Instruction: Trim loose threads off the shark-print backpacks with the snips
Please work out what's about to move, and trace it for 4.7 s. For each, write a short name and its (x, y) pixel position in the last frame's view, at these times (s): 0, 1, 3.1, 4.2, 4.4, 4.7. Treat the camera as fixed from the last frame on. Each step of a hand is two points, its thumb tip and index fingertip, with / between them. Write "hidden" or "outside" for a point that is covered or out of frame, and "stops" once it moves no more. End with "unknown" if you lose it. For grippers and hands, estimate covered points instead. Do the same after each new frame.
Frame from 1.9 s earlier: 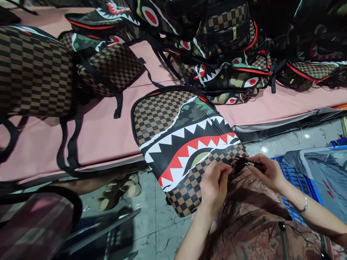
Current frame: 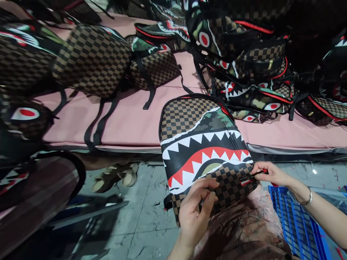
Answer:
checkered shark-print backpack: (205, 155) (203, 154) (231, 167) (219, 167) stops
small black thread snips: (256, 174) (221, 118) (207, 213) (207, 207) stops
left hand: (209, 193)/(214, 203) (213, 113)/(210, 114) (174, 196)/(181, 188) (193, 237)/(180, 204) (196, 234)/(182, 203) (196, 235)/(183, 203)
right hand: (255, 178)/(253, 177) (222, 119)/(222, 118) (214, 212)/(195, 221) (213, 208)/(207, 202) (213, 209)/(206, 199) (214, 204)/(207, 199)

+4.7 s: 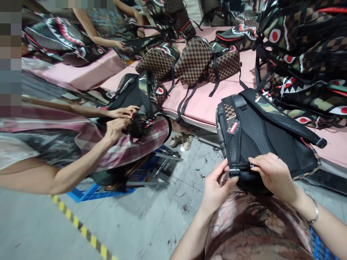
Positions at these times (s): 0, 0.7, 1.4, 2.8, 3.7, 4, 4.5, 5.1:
small black thread snips: (248, 165) (246, 164) (246, 150) (225, 159) (224, 161) (231, 158) (238, 147) (256, 156)
left hand: (237, 179)/(230, 159) (237, 179)/(230, 158) (225, 175)/(221, 156) (216, 165)/(219, 162) (219, 167)/(217, 164) (215, 166)/(216, 163) (217, 186)/(219, 172) (220, 167)/(226, 172)
right hand: (254, 166)/(248, 162) (249, 165)/(244, 161) (239, 156)/(237, 150) (232, 160)/(228, 156) (232, 162)/(226, 157) (233, 158)/(228, 157) (227, 149)/(225, 149) (256, 157)/(255, 152)

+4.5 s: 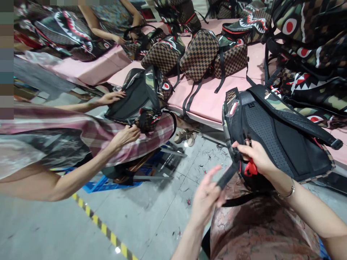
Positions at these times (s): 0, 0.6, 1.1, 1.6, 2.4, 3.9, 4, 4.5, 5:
small black thread snips: (248, 146) (266, 155) (257, 169) (255, 169) (267, 154) (236, 158) (237, 160) (245, 171) (245, 173)
left hand: (227, 185)/(227, 170) (229, 165)/(236, 171) (252, 172)/(253, 176) (250, 172)/(253, 174) (254, 179)/(253, 171) (228, 161)/(227, 156) (221, 157)/(220, 153) (228, 151)/(235, 150) (229, 148)/(234, 148)
right hand: (237, 147)/(234, 147) (267, 157)/(264, 151) (259, 172)/(255, 168) (260, 170)/(257, 169) (255, 155)/(259, 159) (240, 160)/(232, 159) (242, 163)/(232, 162) (244, 161)/(234, 158) (241, 160)/(235, 158)

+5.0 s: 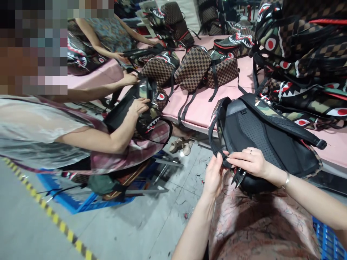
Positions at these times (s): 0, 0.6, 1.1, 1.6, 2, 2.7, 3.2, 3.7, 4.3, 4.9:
small black thread snips: (239, 177) (232, 158) (238, 149) (243, 160) (247, 158) (246, 168) (247, 164) (247, 168) (249, 161) (240, 143)
left hand: (222, 154)/(227, 154) (226, 166)/(221, 162) (230, 166)/(230, 164) (234, 169)/(236, 168) (236, 169)/(237, 170) (238, 170)/(240, 170) (235, 168)/(235, 168) (229, 164)/(231, 166) (233, 170)/(233, 174) (233, 196)/(237, 193)
right hand: (235, 165)/(228, 163) (233, 157)/(227, 159) (227, 155)/(235, 162) (237, 160)/(237, 166) (241, 156)/(241, 161) (250, 170)/(249, 172) (250, 166)/(246, 169) (242, 170)/(240, 165) (242, 160)/(241, 167) (230, 145)/(234, 147)

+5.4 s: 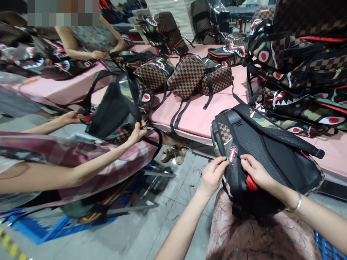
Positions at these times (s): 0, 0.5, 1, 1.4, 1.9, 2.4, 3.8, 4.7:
checkered shark-print backpack: (264, 159) (262, 157) (260, 157) (260, 156) (261, 159) (261, 157) (258, 160) (255, 157)
small black thread snips: (243, 163) (240, 167) (238, 164) (247, 158) (250, 159) (249, 157) (239, 148) (228, 146)
left hand: (224, 168)/(230, 162) (223, 167)/(226, 163) (220, 164)/(222, 164) (231, 159)/(232, 154) (236, 158)/(233, 150) (241, 156)/(237, 149) (229, 161)/(230, 153) (221, 161)/(223, 155)
right hand: (241, 162)/(239, 161) (242, 172)/(241, 166) (239, 167)/(237, 164) (249, 158)/(250, 162) (249, 160)/(249, 162) (246, 157)/(246, 157) (238, 151)/(238, 151) (225, 150)/(226, 152)

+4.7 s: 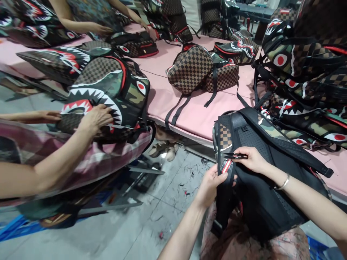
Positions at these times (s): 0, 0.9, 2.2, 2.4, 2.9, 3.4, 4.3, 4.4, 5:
checkered shark-print backpack: (268, 173) (266, 172) (258, 169) (259, 170) (259, 170) (260, 170) (261, 170) stops
small black thread snips: (236, 156) (233, 149) (232, 148) (230, 149) (225, 154) (226, 146) (228, 152) (228, 153) (231, 155)
left hand: (229, 174)/(230, 166) (221, 177)/(221, 160) (219, 177)/(221, 159) (220, 176)/(221, 158) (222, 176)/(222, 155) (216, 175)/(220, 160) (219, 176)/(222, 162) (219, 176)/(222, 162) (223, 177)/(223, 158)
right hand: (232, 160)/(233, 162) (233, 152)/(236, 152) (231, 153)/(233, 150) (230, 155)/(231, 151) (223, 163)/(225, 159) (228, 149)/(227, 144) (229, 156)/(227, 154) (228, 157)/(227, 154) (231, 160)/(230, 156)

